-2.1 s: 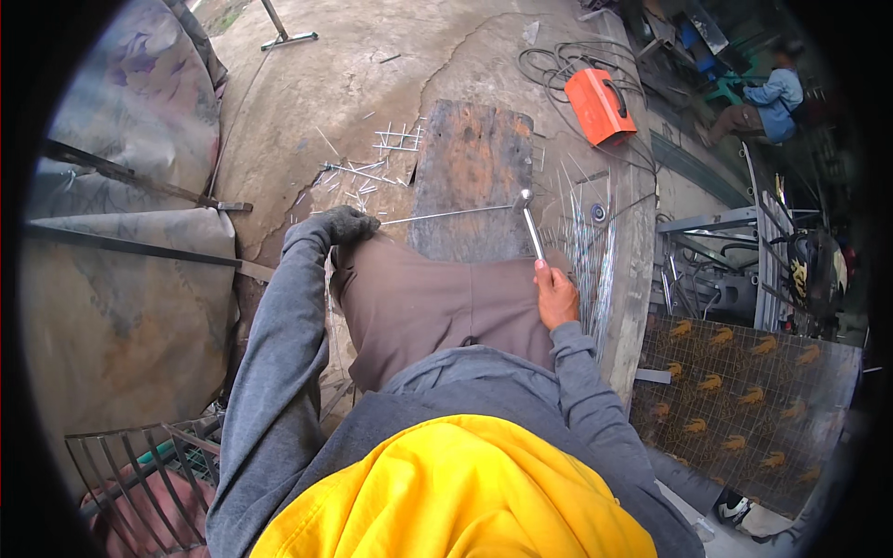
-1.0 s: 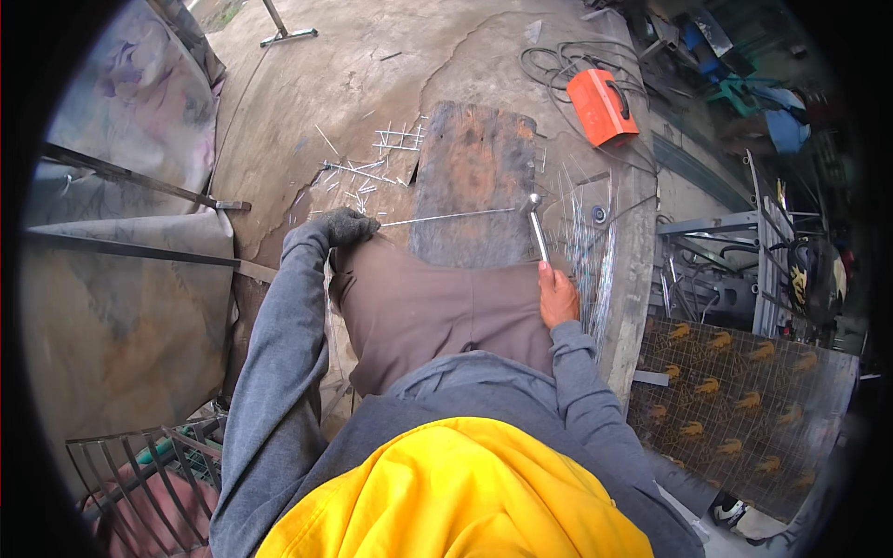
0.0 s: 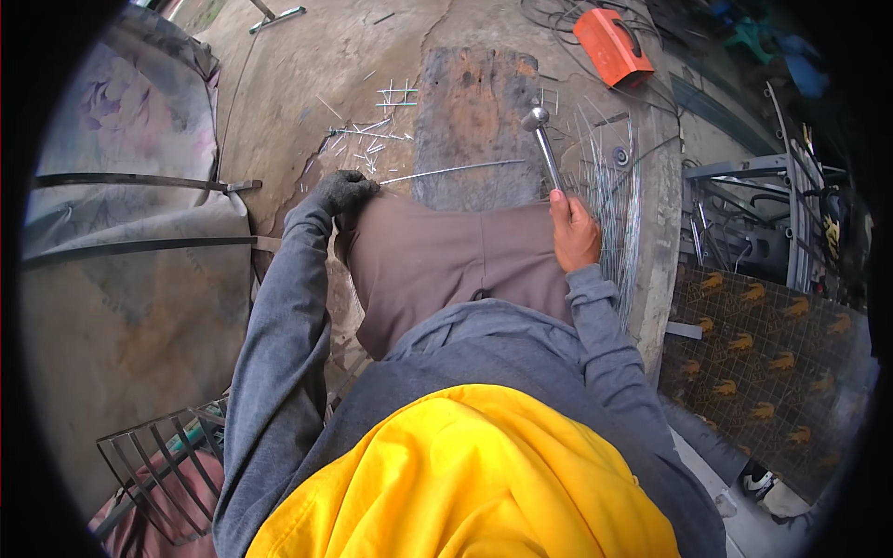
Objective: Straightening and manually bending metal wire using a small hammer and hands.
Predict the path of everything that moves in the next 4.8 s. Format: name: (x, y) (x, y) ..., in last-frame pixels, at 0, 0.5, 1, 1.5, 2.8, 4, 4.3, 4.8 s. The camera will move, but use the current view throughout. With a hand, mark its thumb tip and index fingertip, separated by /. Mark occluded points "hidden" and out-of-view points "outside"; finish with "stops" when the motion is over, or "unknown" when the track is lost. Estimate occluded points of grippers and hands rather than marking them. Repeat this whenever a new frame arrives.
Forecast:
small ball-peen hammer: (550, 159) (549, 167) (545, 189) (547, 191) (536, 156) (529, 150) (545, 155) (548, 148)
right hand: (557, 196)/(560, 218) (559, 204)/(559, 225) (556, 215)/(556, 240) (552, 215)/(555, 241) (542, 188)/(551, 212) (538, 176)/(553, 201) (551, 183)/(560, 210) (551, 182)/(557, 204)

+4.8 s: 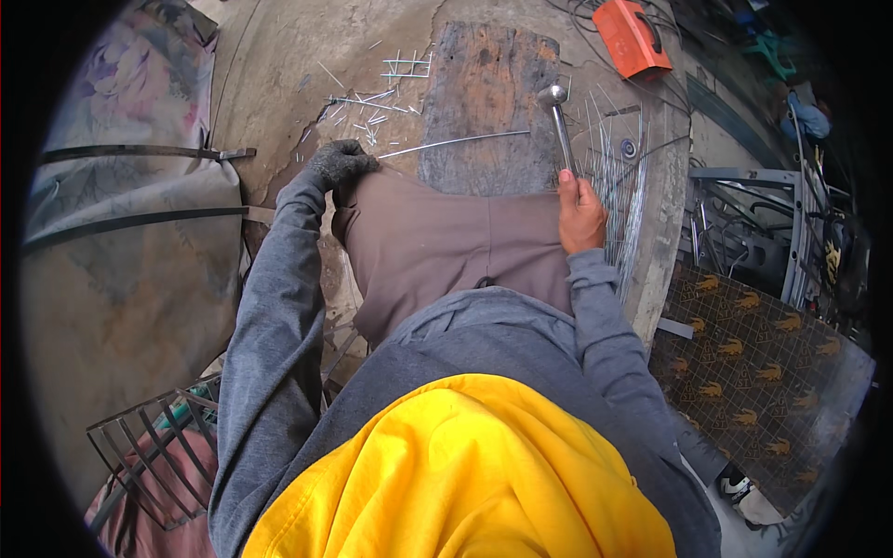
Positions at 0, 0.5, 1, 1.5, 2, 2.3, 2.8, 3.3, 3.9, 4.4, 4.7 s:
small ball-peen hammer: (564, 138) (543, 148) (553, 138) (539, 156) (556, 132) (546, 138) (531, 156) (543, 137) (527, 138) (541, 172) (540, 172)
right hand: (565, 174)/(567, 196) (550, 178)/(559, 202) (559, 176)/(563, 200) (549, 185)/(556, 211) (561, 170)/(564, 194) (551, 173)/(555, 195) (538, 185)/(545, 207) (547, 173)/(553, 195) (536, 171)/(547, 196) (553, 201)/(559, 223) (551, 201)/(557, 224)

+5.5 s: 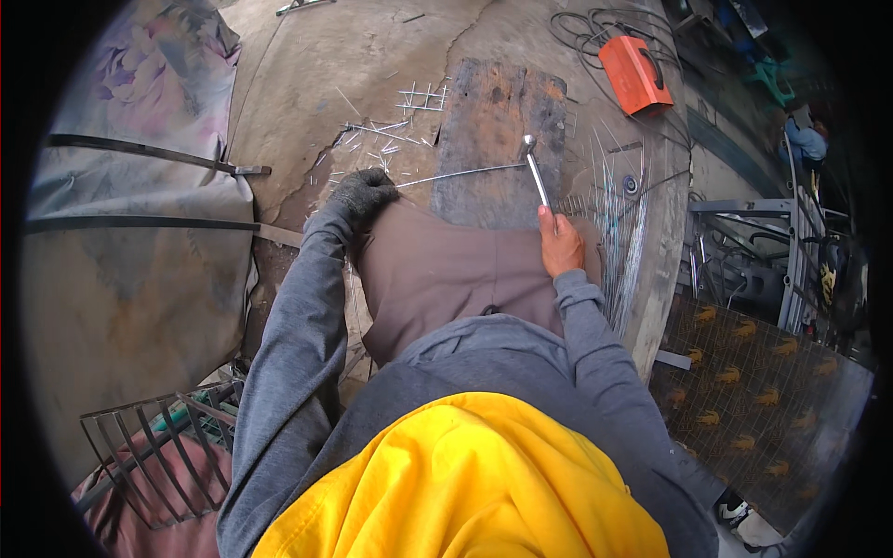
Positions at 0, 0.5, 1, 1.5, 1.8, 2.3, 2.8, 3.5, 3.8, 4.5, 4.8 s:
small ball-peen hammer: (537, 180) (541, 179) (554, 182) (544, 190) (525, 196) (522, 185) (514, 194) (522, 196) (534, 211) (519, 197) (510, 202)
long thin metal wire: (462, 172) (463, 167) (482, 177) (488, 178) (487, 178) (488, 178) (480, 177) (488, 176) stops
left hand: (392, 195)/(390, 194) (398, 190)/(394, 189) (414, 192)/(412, 189) (417, 192)/(413, 188) (420, 191)/(415, 189) (423, 192)/(418, 188) (404, 196)/(402, 189) (408, 190)/(406, 187) (423, 190)/(416, 185) (430, 192)/(425, 192) (432, 193)/(425, 192)
right hand: (542, 208)/(551, 230) (547, 213)/(553, 235) (558, 218)/(562, 240) (549, 221)/(556, 244) (535, 223)/(546, 246) (530, 218)/(542, 241) (521, 221)/(535, 241) (528, 221)/(542, 242) (543, 238)/(554, 264) (530, 225)/(541, 247) (519, 230)/(533, 248)

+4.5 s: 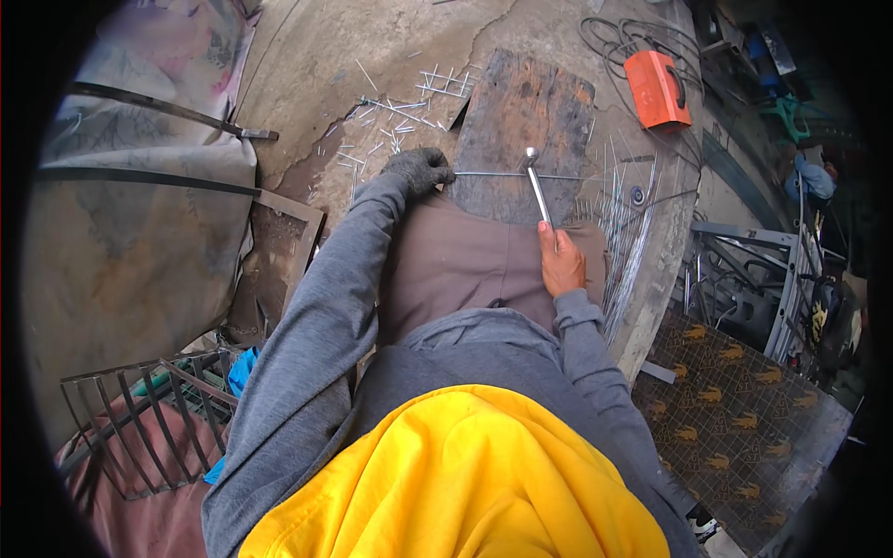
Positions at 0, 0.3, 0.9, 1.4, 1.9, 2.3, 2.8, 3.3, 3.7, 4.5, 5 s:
small ball-peen hammer: (539, 195) (528, 198) (541, 195) (527, 194) stops
right hand: (547, 225)/(552, 247) (534, 228)/(544, 248) (543, 227)/(549, 250) (533, 222)/(543, 245) (533, 226)/(542, 250) stops

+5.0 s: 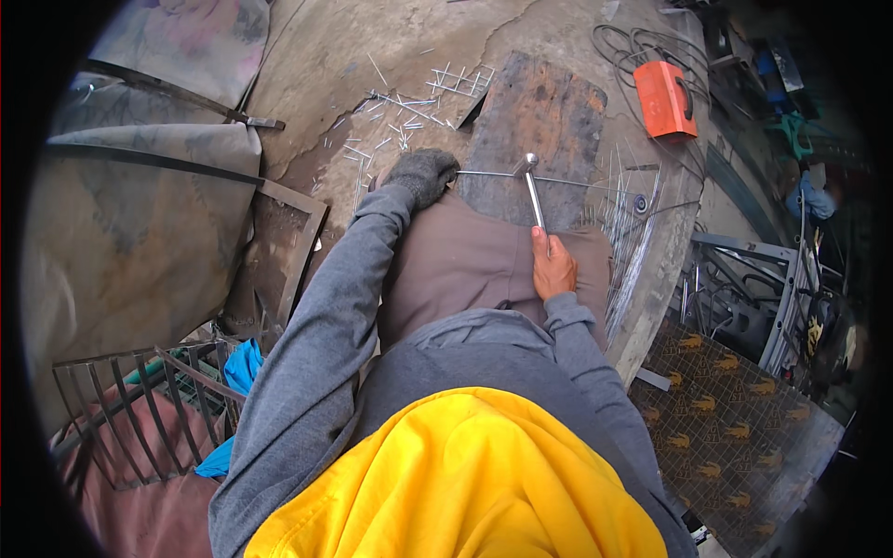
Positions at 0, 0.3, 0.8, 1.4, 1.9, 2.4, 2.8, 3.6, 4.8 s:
small ball-peen hammer: (534, 199) (539, 202) (531, 194) (501, 202) (520, 195) (509, 203) (522, 197) (552, 216) (553, 236)
long thin metal wire: (520, 176) (519, 177) (517, 175) (519, 176) (519, 176) (519, 177) (518, 176) (572, 172) (624, 142)
left hand: (451, 173)/(450, 170) (451, 173)/(449, 168) (451, 172)/(448, 170) (454, 173)/(450, 172) (450, 174)/(446, 172) (450, 175)/(446, 173) (450, 174)/(446, 172) (516, 230)/(521, 241) (596, 165)/(632, 169)
right hand: (537, 231)/(544, 254) (538, 231)/(544, 254) (534, 229)/(540, 251) (509, 231)/(519, 251) (518, 231)/(527, 253) (513, 233)/(523, 255) (527, 228)/(535, 251) (553, 244)/(551, 265) (552, 240)/(550, 261)

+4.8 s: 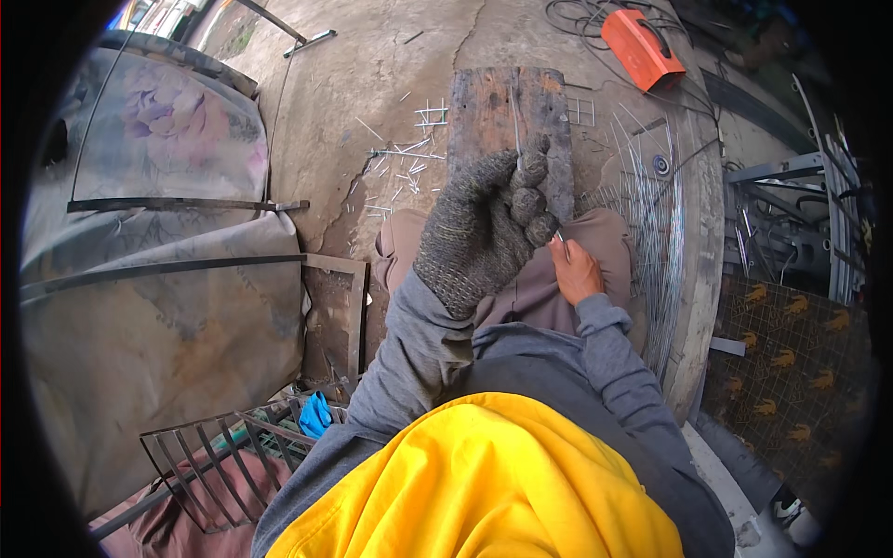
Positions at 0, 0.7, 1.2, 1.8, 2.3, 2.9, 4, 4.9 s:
small ball-peen hammer: (555, 234) (542, 208) (546, 209) (547, 208) (534, 136) (536, 142) (533, 145) (549, 197)
long thin metal wire: (516, 126) (482, 123) (488, 152) (480, 156) (484, 155) (482, 157) (484, 157) (546, 203)
left hand: (496, 163)/(539, 147) (429, 233)/(430, 229) (404, 211)/(403, 207) (398, 199)/(399, 198) (401, 197)/(400, 199) (396, 202)/(395, 202) (392, 213)/(389, 211) (569, 303)/(574, 318)
right hand: (553, 239)/(564, 259) (552, 238)/(563, 259) (554, 240)/(567, 261) (556, 234)/(569, 257) (544, 170)/(554, 191) (545, 171)/(562, 194) (537, 171)/(553, 190) (556, 224)/(566, 241)

